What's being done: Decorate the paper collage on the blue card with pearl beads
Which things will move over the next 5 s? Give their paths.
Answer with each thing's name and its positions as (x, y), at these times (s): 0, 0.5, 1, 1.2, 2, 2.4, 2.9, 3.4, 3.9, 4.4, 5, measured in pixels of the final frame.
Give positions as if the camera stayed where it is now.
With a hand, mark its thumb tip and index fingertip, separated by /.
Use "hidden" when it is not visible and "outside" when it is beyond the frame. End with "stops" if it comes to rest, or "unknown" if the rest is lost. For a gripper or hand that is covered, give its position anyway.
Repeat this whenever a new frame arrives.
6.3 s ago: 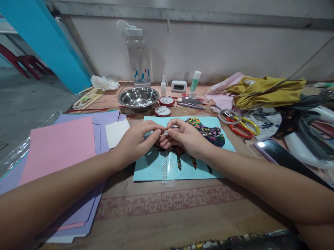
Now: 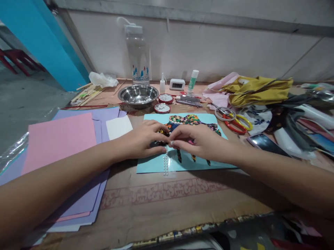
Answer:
clear sheet of stick-on pearls: (169, 163) (170, 154) (168, 149) (168, 149) (168, 149) (168, 149) (169, 148) (168, 153) (168, 153) (168, 153) (167, 149)
white pearl bead: (172, 142) (176, 138) (180, 134) stops
left hand: (167, 151)/(172, 145) (168, 149)/(173, 138) (168, 146)/(169, 135) (167, 146)/(170, 133) (168, 146)/(168, 136) (168, 146)/(169, 136) (168, 146)/(169, 136) (168, 149)/(169, 139) stops
right hand: (174, 144)/(170, 143) (179, 139)/(175, 139) (174, 150)/(171, 151) (175, 151)/(172, 152) (178, 153)/(173, 153) (180, 151)/(172, 154) (175, 152)/(173, 157) (182, 138)/(174, 137) (169, 104)/(164, 105) (162, 107)/(160, 107) (164, 102)/(162, 102)

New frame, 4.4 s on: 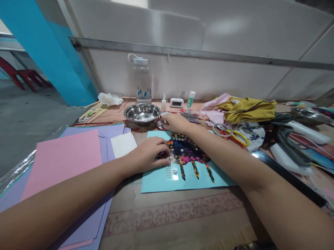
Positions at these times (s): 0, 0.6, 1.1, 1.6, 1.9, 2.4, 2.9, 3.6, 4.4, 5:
white pearl bead: hidden hidden (163, 131) (163, 136) (169, 128) (174, 123) (170, 129) (167, 131) stops
left hand: (172, 163)/(169, 157) (171, 162)/(169, 156) (161, 134)/(156, 123) (163, 137)/(163, 137) (161, 134)/(162, 134) (163, 124)/(166, 125) (172, 131)/(171, 133) (169, 132)/(168, 137) (171, 132)/(171, 134) (171, 131)/(171, 137)
right hand: (164, 124)/(162, 124) (165, 120)/(164, 119) (166, 133)/(163, 131) (166, 140)/(163, 139) (169, 129)/(166, 128) (174, 125)/(176, 125) (170, 130)/(171, 130) (170, 133)/(167, 131) stops

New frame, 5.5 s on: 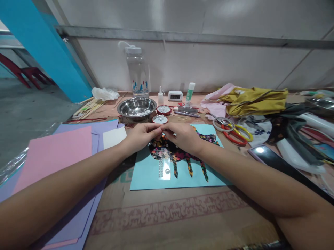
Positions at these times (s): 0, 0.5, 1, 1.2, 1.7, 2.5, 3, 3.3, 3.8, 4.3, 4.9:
left hand: (165, 130)/(167, 129) (163, 129)/(165, 125) (163, 133)/(165, 126) (163, 135)/(169, 127) (163, 134)/(168, 130) (160, 128)/(162, 127) (163, 139)/(168, 138) (164, 140)/(168, 139) (164, 139)/(169, 137) (167, 137)/(171, 132) (171, 137)/(171, 137)
right hand: (165, 131)/(161, 130) (168, 125)/(164, 124) (161, 130)/(162, 131) (165, 133)/(165, 132) (164, 135)/(165, 131) (163, 126)/(166, 130) (168, 110)/(164, 114) (162, 110)/(157, 112) (163, 112)/(160, 113) (172, 130)/(169, 128) (172, 134)/(168, 131)

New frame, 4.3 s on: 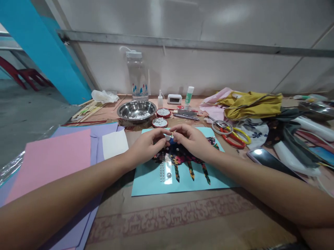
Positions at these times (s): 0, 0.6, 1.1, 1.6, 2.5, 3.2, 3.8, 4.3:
left hand: (167, 140)/(171, 136) (172, 140)/(171, 140) (171, 140)/(171, 140) (169, 143)/(169, 143) (171, 141)/(172, 133) (172, 140)/(171, 143) stops
right hand: (173, 134)/(169, 132) (172, 137)/(168, 134) (171, 140)/(168, 135) (169, 146)/(166, 141) (169, 138)/(169, 139) (172, 142)/(166, 140) (170, 142)/(170, 139) (171, 143)/(170, 140)

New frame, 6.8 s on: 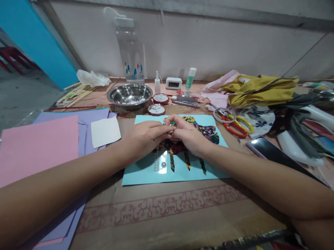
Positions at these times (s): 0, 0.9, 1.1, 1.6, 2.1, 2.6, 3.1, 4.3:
right hand: (171, 136)/(168, 127) (171, 133)/(167, 125) (172, 134)/(168, 125) (169, 131)/(167, 126) (171, 132)/(166, 125) (170, 131)/(167, 124) (169, 127)/(166, 123) (167, 128)/(167, 127)

